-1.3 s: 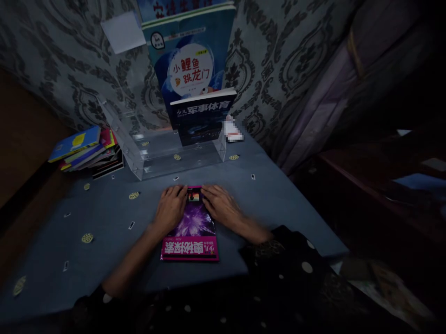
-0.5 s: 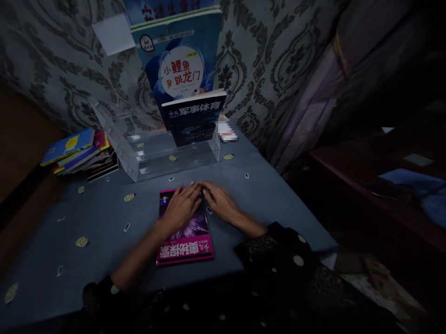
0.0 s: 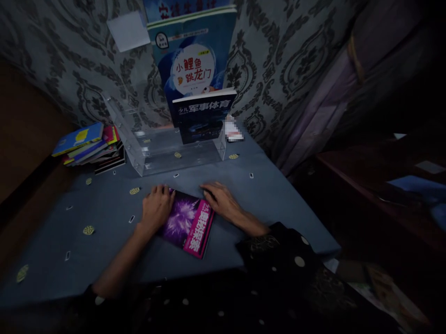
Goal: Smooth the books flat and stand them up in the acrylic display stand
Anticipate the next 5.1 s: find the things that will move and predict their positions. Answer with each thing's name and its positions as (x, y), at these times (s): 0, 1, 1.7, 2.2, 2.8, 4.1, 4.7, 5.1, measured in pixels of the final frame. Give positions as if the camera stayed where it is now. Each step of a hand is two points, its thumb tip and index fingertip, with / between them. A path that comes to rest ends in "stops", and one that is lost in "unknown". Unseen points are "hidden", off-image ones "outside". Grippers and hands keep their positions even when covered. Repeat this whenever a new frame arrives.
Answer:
purple and black book with pink trim: (183, 221) (175, 213) (174, 214) (173, 220) (171, 190) (182, 210) stops
left hand: (174, 192)/(169, 191) (199, 207)/(203, 192) (177, 225)/(179, 205) (171, 220)/(167, 199) (165, 205)/(168, 204) (171, 252)/(177, 233) (172, 254)/(177, 231) (193, 256)/(199, 234)
right hand: (204, 192)/(197, 187) (208, 193)/(202, 182) (196, 215)/(191, 203) (198, 234)/(193, 205) (206, 185)/(195, 181) (148, 222)/(141, 213) (178, 202)/(175, 188) (200, 187)/(192, 181)

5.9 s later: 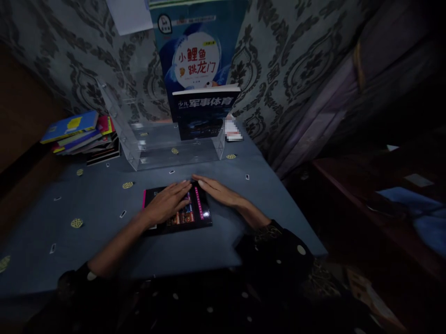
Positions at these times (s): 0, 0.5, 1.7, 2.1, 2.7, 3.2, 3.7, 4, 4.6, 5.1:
purple and black book with pink trim: (177, 206) (174, 209) (187, 208) (187, 208) (187, 208) (187, 208) (185, 208) (183, 205) (183, 196) (182, 201)
left hand: (189, 201)/(193, 186) (167, 199)/(168, 185) (189, 196)/(192, 181) (176, 186)/(176, 174) (175, 185)/(177, 173) (175, 185)/(177, 173) (175, 187)/(176, 178) (160, 196)/(156, 197) (176, 180)/(180, 172) (181, 183)/(174, 183)
right hand: (197, 181)/(189, 176) (187, 213)/(186, 190) (190, 193)/(186, 178) (184, 184)/(189, 172) (166, 218)/(175, 193) (189, 183)/(196, 170) (181, 243)/(180, 212) (206, 221)/(203, 202) (164, 231)/(166, 202) (208, 208)/(206, 189)

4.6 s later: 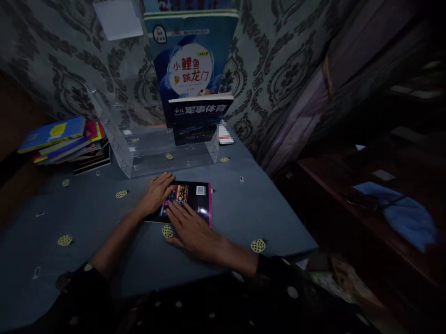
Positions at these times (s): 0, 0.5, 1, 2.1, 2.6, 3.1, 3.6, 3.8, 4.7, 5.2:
purple and black book with pink trim: (180, 202) (180, 207) (178, 213) (200, 103) (196, 117) (197, 121) (197, 123) (199, 122) (199, 119) (199, 119)
left hand: (172, 186)/(176, 178) (178, 189)/(170, 190) (180, 187)/(172, 188) (172, 98)/(177, 96) (173, 120)/(172, 118) (175, 126)/(174, 127) (176, 128)/(175, 129) (175, 129)/(175, 130) (76, 144)/(75, 142) (85, 135)/(75, 134)
right hand: (164, 240)/(164, 210) (206, 212)/(203, 193) (208, 206)/(208, 187) (221, 100)/(214, 94) (217, 117)/(216, 111) (218, 116)/(214, 113) (218, 118)/(214, 113) (219, 121)/(215, 115) (190, 173)/(190, 172) (176, 186)/(175, 190)

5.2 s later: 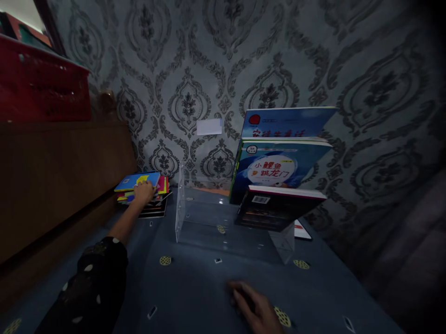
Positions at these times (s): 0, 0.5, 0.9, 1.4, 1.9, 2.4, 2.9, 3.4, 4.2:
blue book with yellow heart: (139, 181) (132, 216) outside outside outside stops
left hand: (156, 187)/(150, 184) (124, 245)/(135, 230) (110, 311)/(115, 279) (206, 293)/(199, 264) (201, 267)/(210, 266) (205, 273)/(216, 270) (210, 281)/(220, 272) (225, 283)/(237, 276) (225, 283)/(236, 271)
right hand: (231, 288)/(224, 288) (230, 291)/(224, 291) (227, 301)/(220, 299) (232, 303)/(226, 283) (240, 300)/(232, 281) (209, 294)/(204, 276) (217, 298)/(210, 276) (234, 300)/(226, 278) (234, 299)/(232, 270)

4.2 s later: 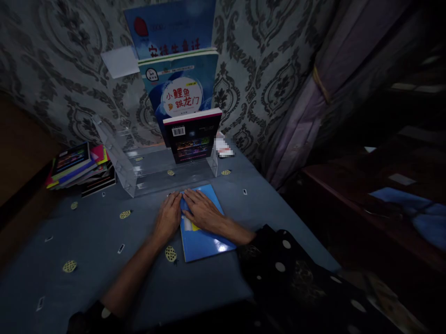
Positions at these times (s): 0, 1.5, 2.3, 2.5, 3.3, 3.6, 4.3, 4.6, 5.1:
blue book with yellow heart: (203, 221) (203, 221) (203, 221) (203, 221) (203, 221) (203, 221) (204, 221) (200, 224) (187, 219)
left hand: (177, 205)/(184, 194) (182, 203)/(184, 193) (200, 200)/(202, 190) (207, 198)/(208, 187) (212, 201)/(215, 191) (216, 212)/(220, 201) (231, 258)/(240, 241) (226, 267)/(234, 256) (193, 261)/(199, 264)
right hand: (183, 210)/(180, 195) (200, 200)/(200, 187) (212, 180)/(205, 177) (213, 176)/(207, 175) (213, 173)/(206, 178) (213, 174)/(206, 178) (213, 174)/(206, 179) (213, 177)/(208, 185) (221, 206)/(217, 209)

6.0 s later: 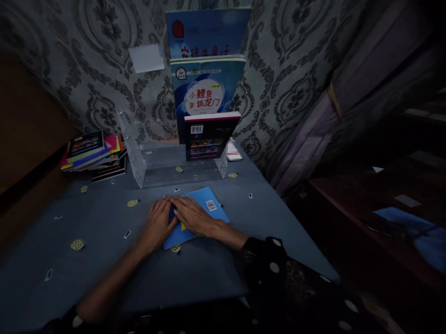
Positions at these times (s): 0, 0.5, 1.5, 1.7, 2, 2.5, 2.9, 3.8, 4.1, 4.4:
blue book with yellow heart: (191, 216) (191, 216) (191, 216) (191, 216) (191, 216) (190, 218) (194, 249) (197, 224) (196, 217) (195, 215)
left hand: (175, 214)/(174, 199) (177, 213)/(174, 199) (179, 214)/(175, 198) (179, 214)/(174, 198) (180, 216)/(179, 203) (191, 241)/(187, 213) (183, 299)/(188, 243) (175, 220)/(179, 206) (179, 210)/(179, 199) (183, 205)/(178, 202)
right hand: (173, 212)/(167, 200) (186, 209)/(182, 196) (200, 203)/(197, 190) (200, 203)/(198, 190) (200, 202)/(197, 190) (201, 205)/(198, 192) (209, 249)/(205, 222) (224, 230)/(215, 223) (222, 220)/(213, 215) (219, 213)/(216, 213)

